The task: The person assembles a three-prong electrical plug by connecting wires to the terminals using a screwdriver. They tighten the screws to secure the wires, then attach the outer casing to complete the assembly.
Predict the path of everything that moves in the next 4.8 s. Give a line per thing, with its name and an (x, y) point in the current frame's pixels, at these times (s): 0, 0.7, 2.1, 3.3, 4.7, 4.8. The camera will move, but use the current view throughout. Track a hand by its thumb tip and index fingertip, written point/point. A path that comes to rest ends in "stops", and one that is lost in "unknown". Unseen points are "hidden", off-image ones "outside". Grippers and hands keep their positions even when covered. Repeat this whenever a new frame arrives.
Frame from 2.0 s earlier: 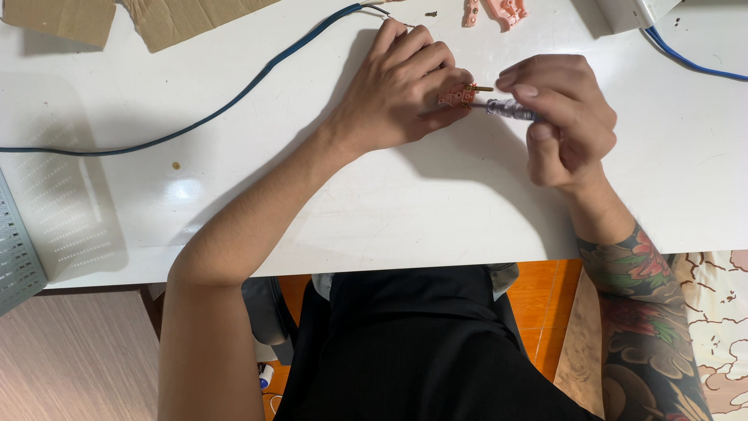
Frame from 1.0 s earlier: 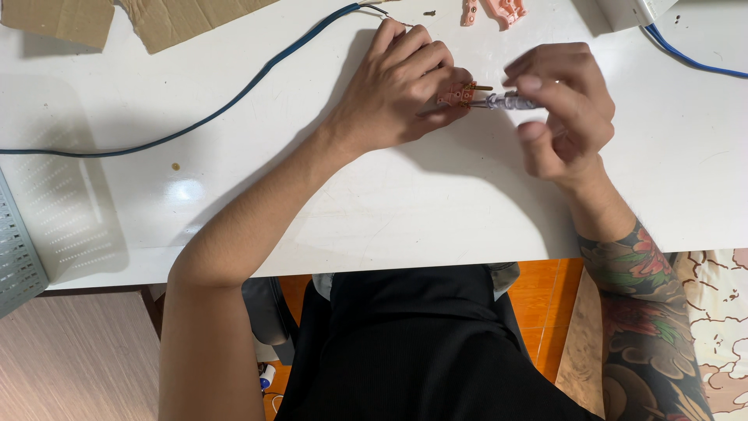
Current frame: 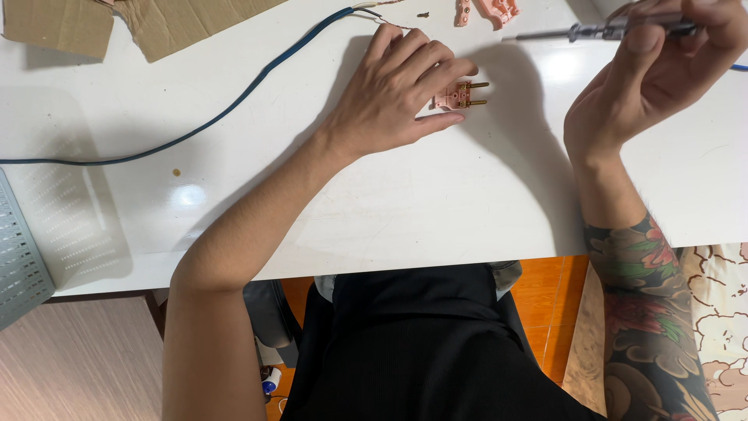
clear-handled screwdriver: (608, 32) outside outside (540, 77) (507, 100) (498, 103)
small pink clamp piece: (462, 13) (462, 13) (463, 100) (462, 103) hidden hidden
left hand: (466, 114)/(464, 71) (473, 35)/outside (475, 112)/(472, 92) (464, 113)/(443, 98) (472, 112)/(448, 104) (474, 109)/(454, 95)
right hand: (658, 21)/(683, 17) (559, 13)/(580, 7) outside/(593, 13) (554, 86)/(544, 55) (529, 105)/(513, 93) (503, 105)/(512, 96)

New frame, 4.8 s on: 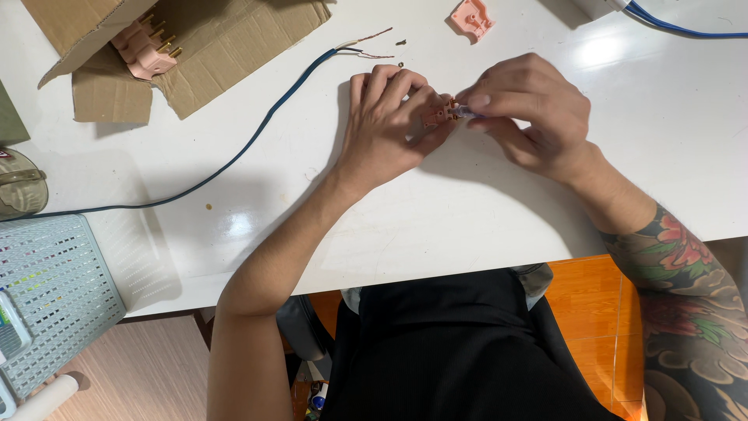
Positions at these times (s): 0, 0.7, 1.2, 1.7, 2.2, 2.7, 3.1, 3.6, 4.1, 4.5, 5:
clear-handled screwdriver: (466, 111) (453, 105) (457, 107) (459, 101) (456, 107) (466, 108) (463, 114) (469, 114) (459, 126) (554, 30) (539, 3)
left hand: (455, 118)/(435, 107) (455, 116)/(444, 108) (451, 117)/(439, 106) (452, 119)/(441, 107) (455, 119)/(426, 115) (455, 121)/(427, 118) (453, 115)/(435, 108) (456, 119)/(432, 108) (454, 118)/(434, 107) (453, 119)/(443, 82) (381, 58)/(388, 39)
right hand: (473, 111)/(477, 103) (481, 96)/(470, 96) (464, 109)/(461, 103) (481, 116)/(460, 84) (483, 107)/(460, 89) (488, 109)/(462, 94) (459, 105)/(468, 104) (455, 114)/(484, 95) (460, 128)/(462, 107) (563, 36)/(613, 35) (530, 14)/outside

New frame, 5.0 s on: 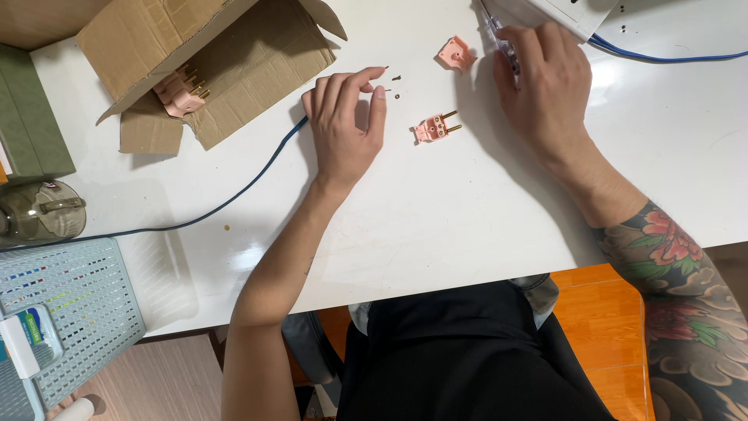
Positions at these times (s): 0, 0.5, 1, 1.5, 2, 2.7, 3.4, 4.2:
pink plug cover: (455, 54) (451, 54) (431, 92) (418, 114) (430, 126) (425, 126) (424, 124) (425, 120)
left hand: (377, 89)/(382, 73) (390, 98)/(393, 89) (431, 129)/(419, 87) (428, 126)/(418, 97) (436, 135)/(431, 112) (415, 136)/(423, 100) (419, 133)/(425, 108) (433, 138)/(413, 111)
right hand: (505, 48)/(507, 36) (461, 66)/(462, 40) (450, 106)/(466, 76) (459, 93)/(462, 71) (460, 92)/(457, 81) (443, 135)/(435, 116) (440, 136)/(437, 121) (442, 134)/(442, 118)

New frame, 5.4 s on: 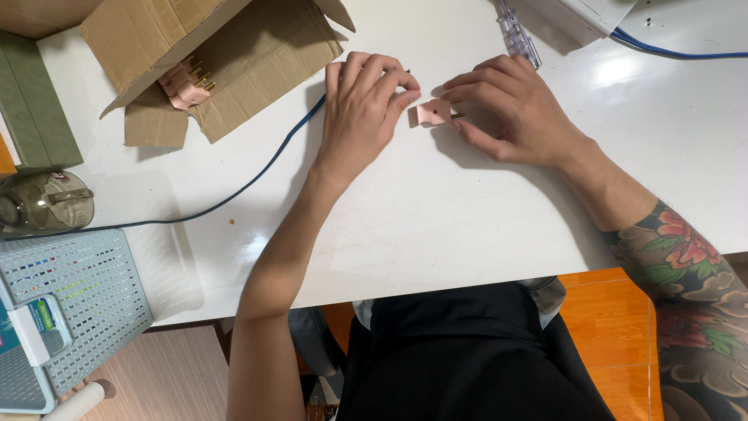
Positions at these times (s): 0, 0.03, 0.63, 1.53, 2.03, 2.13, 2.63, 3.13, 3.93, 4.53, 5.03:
pink plug body with brass prongs: (434, 113) (434, 113) (440, 110) (439, 109) (439, 109) (437, 111) (435, 112) (439, 114) (438, 107) (446, 100) (447, 96)
pink plug cover: (432, 112) (433, 111) (439, 110) (438, 109) (437, 110) (435, 111) (434, 112) (438, 114) (436, 107) (444, 103) (445, 97)
small screw: (408, 71) (408, 71) (408, 71) (408, 71) (408, 71) (408, 71) (409, 74) (447, 106) (465, 84) (450, 107) (454, 101)
tiny metal nut: (418, 92) (422, 94) (434, 107) (436, 109) (437, 110) (436, 111) (436, 111) (435, 110) (434, 108) hidden hidden
left hand: (416, 88)/(408, 91) (421, 91)/(412, 94) (433, 102)/(433, 106) (440, 116)/(432, 106) (440, 117)/(432, 102) (416, 96)/(416, 78) (407, 73)/(396, 77) (440, 101)/(438, 101) (439, 119)/(440, 91) (431, 104)/(439, 111) (445, 118)/(441, 98)
right hand: (456, 121)/(447, 99) (456, 120)/(448, 97) (458, 115)/(450, 96) (462, 109)/(451, 93) (463, 108)/(452, 92) (465, 106)/(453, 93) (465, 103)/(454, 93) (454, 103)/(453, 100) (471, 82)/(480, 82) (460, 110)/(466, 102) (458, 97)/(473, 94)

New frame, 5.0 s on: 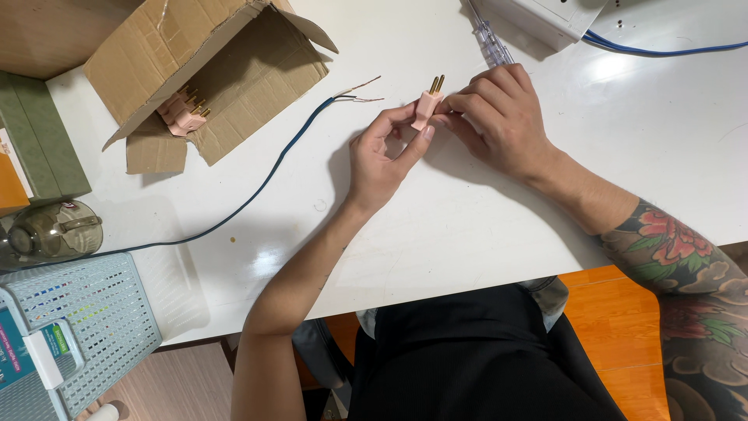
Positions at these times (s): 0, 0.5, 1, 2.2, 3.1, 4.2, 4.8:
clear-handled screwdriver: (491, 42) (491, 42) (481, 44) (447, 116) (443, 116) (438, 128) (445, 123)
pink plug body with brass prongs: (427, 109) (426, 112) (392, 96) (376, 92) (373, 97) (381, 96) (382, 95)
pink plug cover: (425, 110) (425, 113) (392, 99) (376, 95) (373, 99) (381, 98) (381, 97)
small screw: (435, 113) (414, 108) (393, 102) (380, 98) (380, 101) stops
left hand: (427, 130)/(422, 111) (421, 131)/(421, 113) (393, 115)/(393, 108) (380, 111)/(374, 104) (381, 113)/(365, 105) (383, 110)/(374, 99) (384, 112)/(376, 98)
right hand: (438, 109)/(453, 106) (433, 122)/(456, 105) (485, 55)/(496, 45) (454, 121)/(454, 113) (451, 123)/(450, 112) (441, 135)/(436, 123) (448, 132)/(444, 122)

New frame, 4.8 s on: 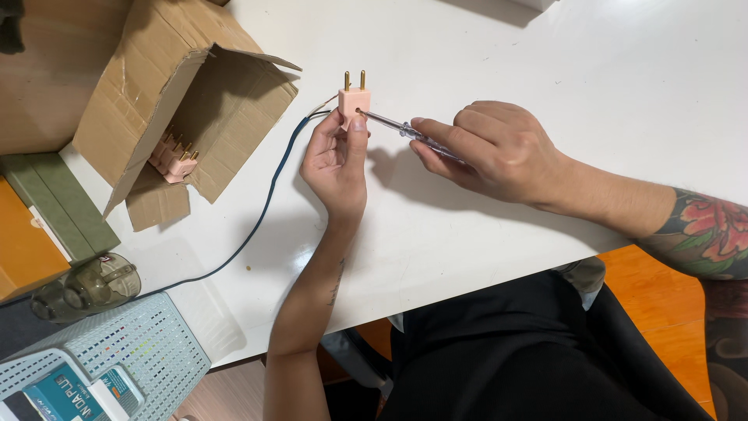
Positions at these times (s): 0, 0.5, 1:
clear-handled screwdriver: (415, 133) (413, 126) (413, 118)
pink plug body with brass prongs: (353, 105) (348, 107) (335, 124)
pink plug cover: (353, 108) (348, 109) (334, 126)
left hand: (358, 123)/(349, 109) (354, 122)/(339, 111) (344, 136)/(322, 136)
right hand: (424, 138)/(417, 129) (424, 134)/(418, 120) (425, 124)/(418, 112)

